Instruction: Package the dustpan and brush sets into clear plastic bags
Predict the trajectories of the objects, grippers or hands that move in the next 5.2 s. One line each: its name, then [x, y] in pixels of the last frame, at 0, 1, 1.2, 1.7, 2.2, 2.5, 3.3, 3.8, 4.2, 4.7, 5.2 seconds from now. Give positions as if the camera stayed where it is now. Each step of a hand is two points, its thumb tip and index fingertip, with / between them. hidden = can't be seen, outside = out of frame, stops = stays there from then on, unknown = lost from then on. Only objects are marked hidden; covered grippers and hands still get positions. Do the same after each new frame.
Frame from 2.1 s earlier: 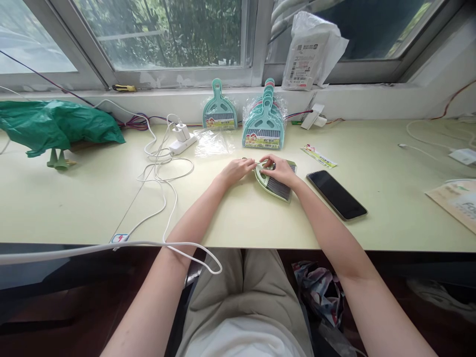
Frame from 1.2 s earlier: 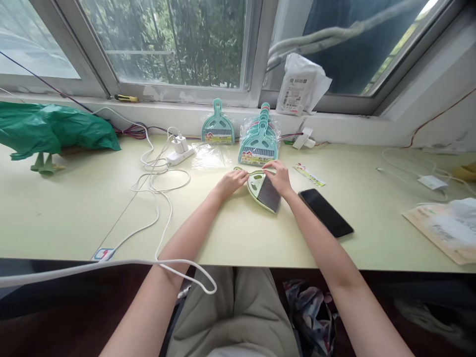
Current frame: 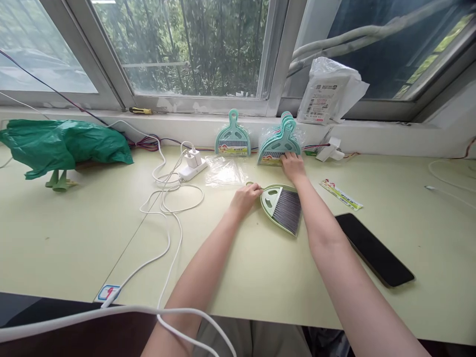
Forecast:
green dustpan and brush set: [280, 206] [280, 207] [280, 206] [278, 213] [279, 202] [271, 196] [248, 177] [252, 181] [260, 187] [268, 185] [269, 185]
colorful paper label: [341, 194] [341, 194] [341, 194] [341, 194] [341, 194] [344, 198] [297, 192] [292, 192] [296, 187] [279, 198] [280, 197]
left hand: [255, 194]/[262, 194] [253, 194]/[262, 193] [252, 194]/[262, 193] [258, 189]/[263, 188] [273, 193]/[275, 191] [266, 194]/[264, 187] [240, 173]/[236, 172] [245, 178]/[238, 175] [256, 185]/[250, 179] [266, 195]/[259, 183] [268, 199]/[263, 179]
right hand: [283, 162]/[279, 159] [280, 162]/[273, 151] [281, 164]/[272, 156] [272, 194]/[268, 193] [289, 184]/[286, 183] [313, 189]/[323, 184] [287, 195]/[285, 191] [287, 196]/[283, 189] [294, 185]/[286, 178] [263, 201]/[266, 180] [269, 196]/[271, 177]

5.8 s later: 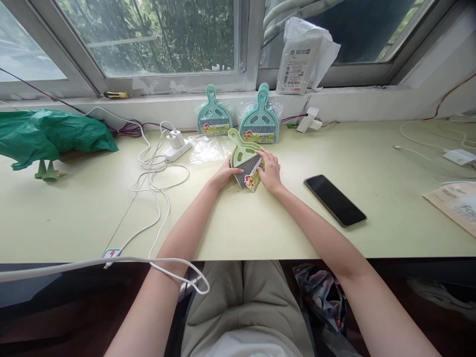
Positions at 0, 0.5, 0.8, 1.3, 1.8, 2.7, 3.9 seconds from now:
colorful paper label: [255, 176] [255, 175] [253, 174] [255, 163] [254, 172] [253, 166] [254, 161]
left hand: [244, 172]/[242, 151] [244, 171]/[242, 153] [244, 172]/[242, 153] [245, 170]/[243, 154] [243, 172]/[243, 154] [241, 168]/[239, 151] [236, 167]/[235, 147]
right hand: [261, 167]/[257, 152] [262, 165]/[262, 156] [262, 164]/[263, 158] [270, 152]/[270, 149] [265, 158]/[264, 160] [272, 153]/[279, 143] [254, 163]/[256, 161]

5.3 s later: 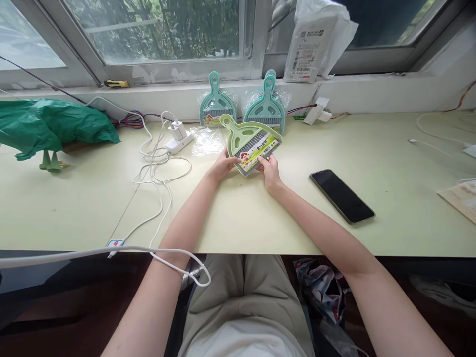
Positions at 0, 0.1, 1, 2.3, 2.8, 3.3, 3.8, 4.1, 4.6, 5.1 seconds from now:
green dustpan and brush set: [251, 143] [251, 143] [252, 143] [248, 152] [246, 156] [248, 154] [252, 147] [249, 148] [255, 144] [255, 140]
clear plastic bag: [208, 141] [208, 141] [208, 141] [206, 144] [206, 142] [224, 128] [224, 117] [226, 119] [234, 127] [239, 124]
left hand: [241, 161]/[240, 140] [241, 161]/[240, 140] [242, 162]/[241, 140] [219, 157]/[223, 156] [206, 156]/[212, 145] [226, 150]/[234, 142] [221, 139]/[198, 129] [226, 142]/[233, 142] [241, 153]/[248, 156] [246, 155]/[253, 158]

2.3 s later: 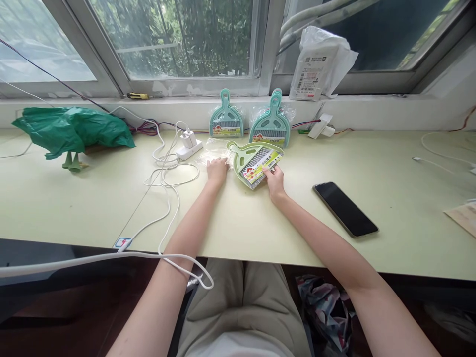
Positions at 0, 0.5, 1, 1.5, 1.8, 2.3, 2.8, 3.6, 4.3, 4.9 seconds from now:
green dustpan and brush set: [254, 162] [252, 165] [254, 163] [258, 157] [255, 158] [261, 155] [262, 151] [266, 148] stops
colorful paper label: [263, 167] [261, 169] [260, 168] [265, 163] [263, 164] [268, 162] [269, 160] [273, 159] stops
clear plastic bag: [216, 153] [215, 151] [234, 139] [234, 129] [236, 131] [243, 139] [248, 137] [258, 142] stops
left hand: [226, 165]/[230, 164] [214, 163]/[220, 153] [233, 159]/[241, 152] [230, 149]/[209, 139] [234, 152]/[241, 152] [248, 163]/[254, 165] [252, 165]/[258, 168] [259, 170]/[260, 164] [256, 173]/[260, 166] [257, 162]/[263, 166]
right hand: [263, 166]/[265, 166] [260, 168]/[262, 167] [260, 167]/[262, 166] [265, 165]/[267, 163] [264, 164]/[266, 164] [268, 162]/[270, 163] [268, 160]/[271, 159] [272, 161]/[274, 158] stops

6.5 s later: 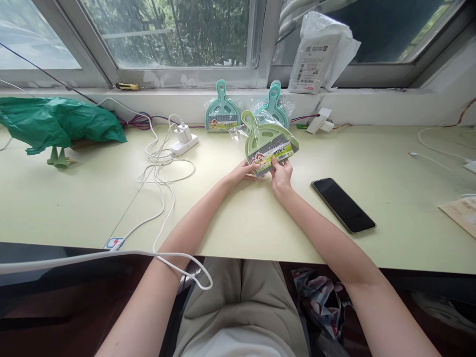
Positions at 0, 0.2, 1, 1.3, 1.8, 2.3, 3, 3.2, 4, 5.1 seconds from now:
green dustpan and brush set: [268, 144] [269, 140] [269, 137] [257, 142] [246, 150] [268, 139] stops
colorful paper label: [272, 156] [273, 150] [273, 150] [264, 155] [254, 160] [273, 152] stops
clear plastic bag: [263, 140] [264, 137] [267, 136] [257, 142] [247, 148] [268, 140] stops
left hand: [262, 165]/[263, 161] [265, 166]/[269, 164] [251, 149]/[263, 151] [222, 139]/[247, 141] [234, 143]/[250, 145] [253, 152]/[258, 150] [258, 163]/[256, 152] stops
right hand: [273, 156]/[277, 153] [274, 153]/[279, 148] [274, 154]/[279, 147] [264, 156]/[270, 152] [257, 161]/[259, 155] [273, 155]/[278, 150] stops

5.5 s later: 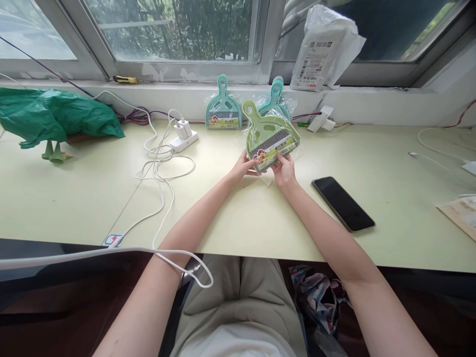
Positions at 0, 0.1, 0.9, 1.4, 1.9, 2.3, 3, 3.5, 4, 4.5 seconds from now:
green dustpan and brush set: [269, 137] [269, 137] [269, 138] [269, 138] [268, 139] [256, 141] [252, 142] [254, 145] [256, 145] [257, 144]
colorful paper label: [274, 150] [274, 150] [273, 151] [273, 151] [272, 152] [262, 152] [254, 154] [255, 156] [258, 156] [259, 156]
clear plastic bag: [269, 140] [269, 140] [269, 141] [269, 141] [268, 142] [256, 144] [251, 143] [252, 146] stops
left hand: [261, 162]/[258, 149] [261, 162]/[258, 149] [260, 163]/[257, 149] [261, 163]/[258, 150] [259, 163]/[256, 148] [247, 159]/[245, 145] [237, 156]/[243, 152] [239, 158]/[245, 155] [242, 161]/[246, 154] [245, 163]/[246, 155]

